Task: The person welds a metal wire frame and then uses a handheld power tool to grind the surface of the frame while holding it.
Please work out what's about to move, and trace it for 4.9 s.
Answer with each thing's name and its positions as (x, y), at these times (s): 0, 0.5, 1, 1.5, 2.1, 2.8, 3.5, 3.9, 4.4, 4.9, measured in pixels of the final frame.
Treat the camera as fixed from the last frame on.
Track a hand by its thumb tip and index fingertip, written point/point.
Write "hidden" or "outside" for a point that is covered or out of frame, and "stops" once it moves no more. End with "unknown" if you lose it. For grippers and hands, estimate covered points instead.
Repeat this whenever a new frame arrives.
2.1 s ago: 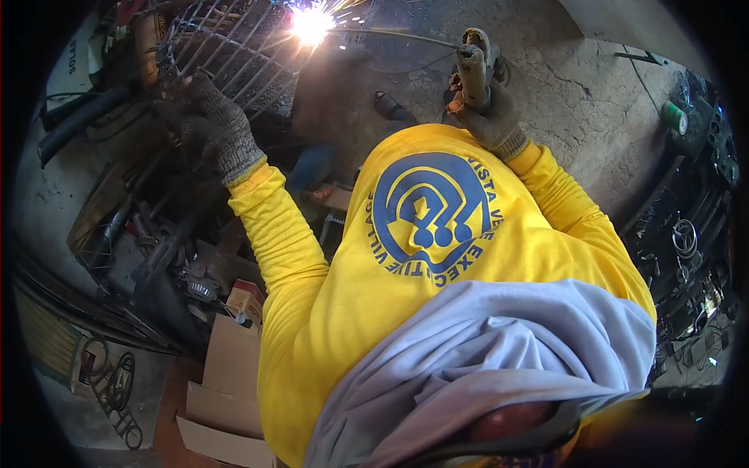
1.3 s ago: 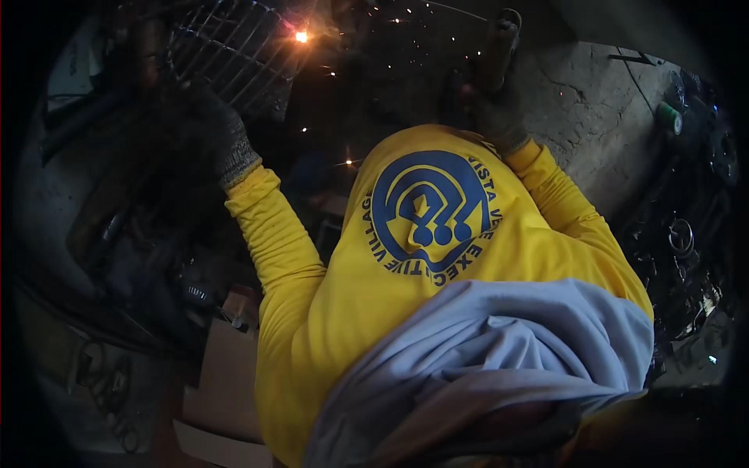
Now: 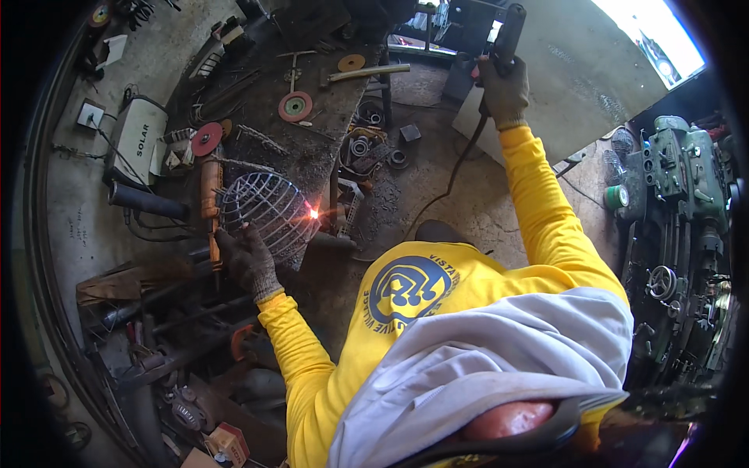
dome-shaped metal wire frame: (267, 215) (271, 210) (271, 210) (271, 210) (271, 221) (298, 228) (347, 221) (339, 224) (333, 237) (323, 242)
welding electrode holder with rod and cable: (508, 40) outside outside (431, 6) stops
left hand: (248, 222)/(215, 229) (234, 245)/(206, 256) (273, 291)/(257, 321) (261, 282)/(262, 283) (242, 272)/(248, 260) (262, 298)/(259, 297) (332, 271)/(328, 287) (332, 269)/(326, 279) (338, 274)/(323, 277) (323, 272)/(314, 276)
right hand: (482, 59)/(498, 55) outside outside (432, 34)/(444, 21) (423, 128)/(419, 109) (396, 81)/(395, 62) (362, 95)/(359, 71) (309, 87)/(307, 80) (290, 73)/(293, 64) (302, 45)/(300, 46)

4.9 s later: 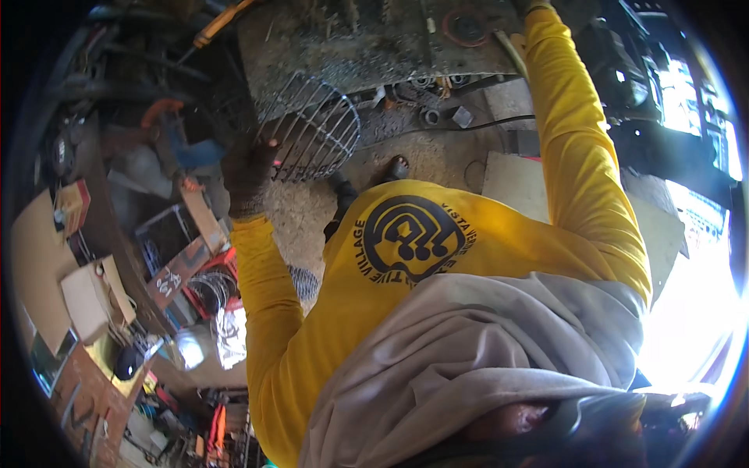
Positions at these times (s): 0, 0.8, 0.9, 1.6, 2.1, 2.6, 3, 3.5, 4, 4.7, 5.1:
dome-shaped metal wire frame: (309, 129) (311, 125) (311, 121) (322, 127) (327, 125) (332, 125) (329, 129) (335, 130) (335, 128) (334, 124) (328, 129)
metal chipping hammer: hidden (514, 12) (514, 15) (371, 94) (379, 99) (378, 106) (375, 104) (375, 115) (380, 112) (373, 98) (342, 109)
left hand: (273, 143)/(260, 137) (263, 137)/(257, 134) (264, 137)/(256, 135) (282, 129)/(280, 121) (291, 130)/(292, 123) (291, 131)/(294, 120) (288, 134)/(289, 121) (293, 145)/(291, 133) (292, 145)/(292, 136) (299, 142)/(294, 132) (297, 139)/(294, 133)
right hand: outside (515, 30)/(505, 31) (507, 36)/(497, 36) (385, 123)/(390, 111) (386, 128)/(392, 115) (385, 134)/(389, 120) (387, 134)/(393, 121) (385, 143)/(391, 131) (384, 136)/(389, 119) (375, 126)/(380, 107) (377, 128)/(369, 104)

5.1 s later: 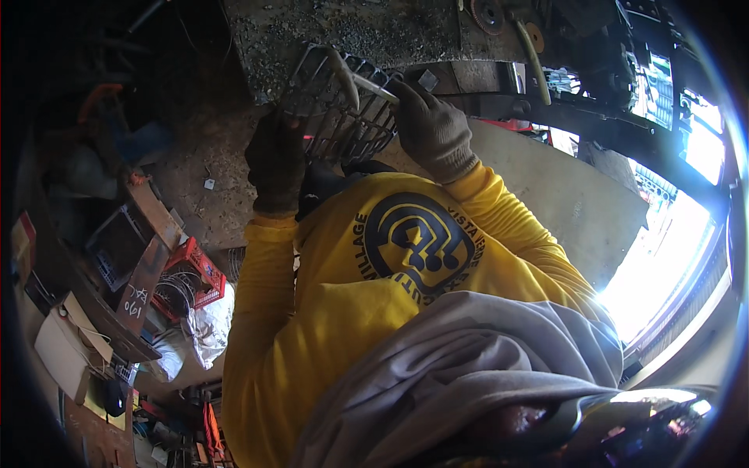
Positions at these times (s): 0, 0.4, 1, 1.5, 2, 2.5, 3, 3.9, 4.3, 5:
metal chipping hammer: (363, 84) (368, 84) (432, 100) (400, 79) (414, 77) (408, 97) (402, 92) (420, 88) (410, 92) (411, 83)
right hand: (403, 111)/(400, 83) (402, 111)/(400, 86) (432, 133)/(423, 124) (405, 120)/(406, 103) (416, 110)/(419, 86) (425, 128)/(427, 104) (423, 126)/(430, 97) (422, 123)/(431, 96) (425, 128)/(434, 102) (424, 122)/(432, 95)

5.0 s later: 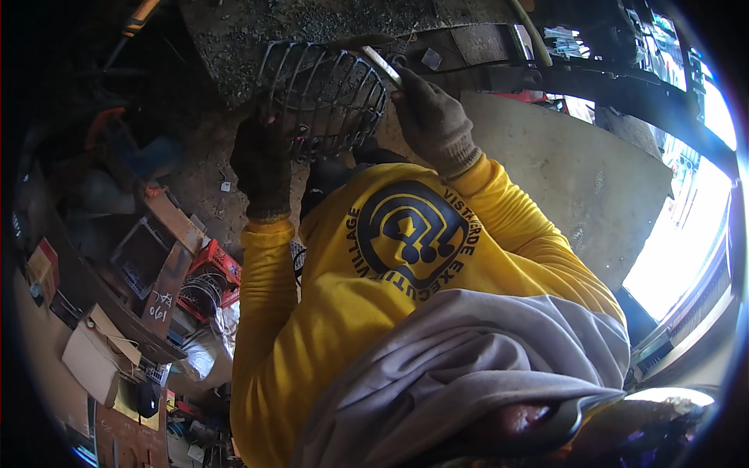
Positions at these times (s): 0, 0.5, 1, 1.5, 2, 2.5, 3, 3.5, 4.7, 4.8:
dome-shaped metal wire frame: (321, 99) (321, 100) (322, 98) (321, 102) (323, 101) (321, 99) (322, 98) (300, 92) (307, 93) (310, 90)
metal chipping hammer: (378, 61) (375, 68) (448, 65) (396, 83) (398, 80) (432, 74) (406, 87) (419, 73) (389, 74) (409, 80)
left hand: (275, 114)/(271, 108) (278, 119)/(268, 100) (278, 116)/(273, 106) (279, 117)/(266, 104) (278, 118)/(268, 109) (274, 119)/(265, 112) (270, 121)/(265, 115) (244, 118)/(242, 119) (254, 114)/(250, 113) (256, 114)/(253, 110)
right hand: (400, 99)/(403, 70) (396, 99)/(396, 68) (431, 98)/(441, 69) (410, 112)/(413, 83) (411, 113)/(416, 85) (422, 107)/(425, 83) (411, 114)/(415, 85) (422, 114)/(417, 90) (401, 108)/(406, 76) (402, 109)/(407, 77)

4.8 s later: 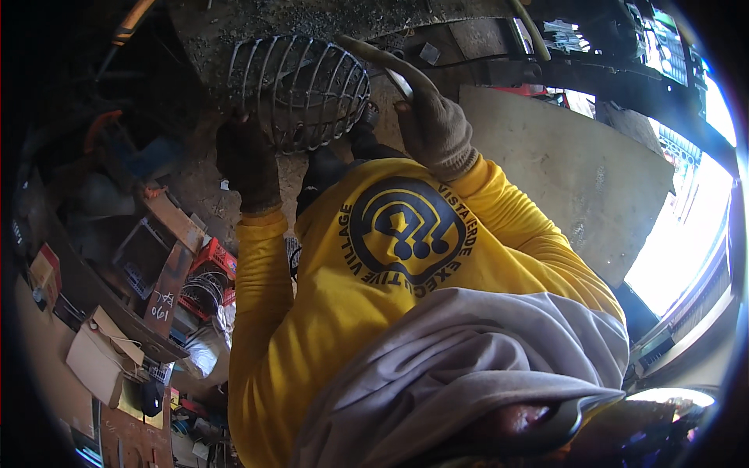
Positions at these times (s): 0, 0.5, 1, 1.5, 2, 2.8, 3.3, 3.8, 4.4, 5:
metal chipping hammer: (396, 78) (391, 79) (403, 66) (383, 63) (396, 69) (389, 79) (389, 82) (378, 81) (417, 80) (403, 74)
right hand: (390, 109)/(393, 76) (391, 109)/(393, 75) (399, 104)/(403, 75) (393, 95)/(395, 64) (399, 96)/(399, 61) (408, 105)/(406, 86) (402, 109)/(404, 84) (401, 113)/(404, 91) (409, 111)/(412, 90) (408, 103)/(410, 78)

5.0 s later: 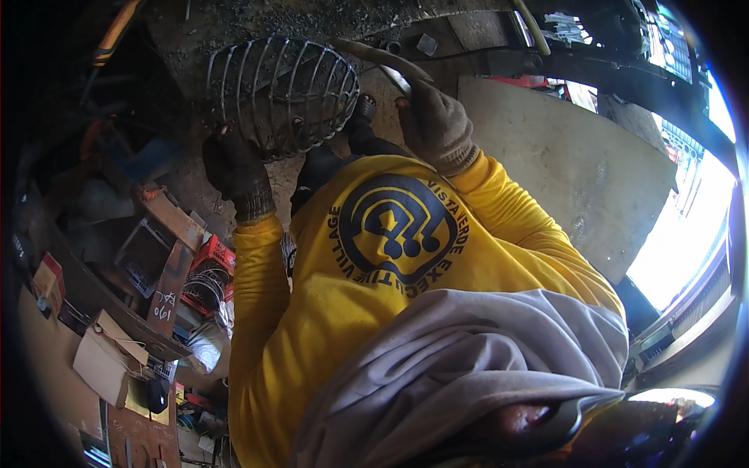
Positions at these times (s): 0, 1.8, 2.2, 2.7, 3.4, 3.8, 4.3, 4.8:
dome-shaped metal wire frame: (282, 95) (268, 98) (268, 97) (263, 96) (265, 96) (265, 97) (269, 95) (270, 93)
metal chipping hammer: (392, 75) (371, 75) (407, 79) (402, 82) (391, 81) (370, 63) (377, 61) (400, 47)
left hand: (225, 127)/(225, 132) (217, 132)/(208, 135) (212, 130)/(212, 132) (211, 135)/(207, 130) (208, 136)/(202, 131) (208, 131)/(208, 131) (211, 127)/(213, 128) (215, 126)/(216, 127)
right hand: (397, 105)/(399, 79) (388, 111)/(391, 77) (398, 106)/(400, 81) (390, 112)/(397, 85) (385, 103)/(392, 75) (385, 94)/(388, 66) (394, 93)/(396, 72) (408, 94)/(408, 71)

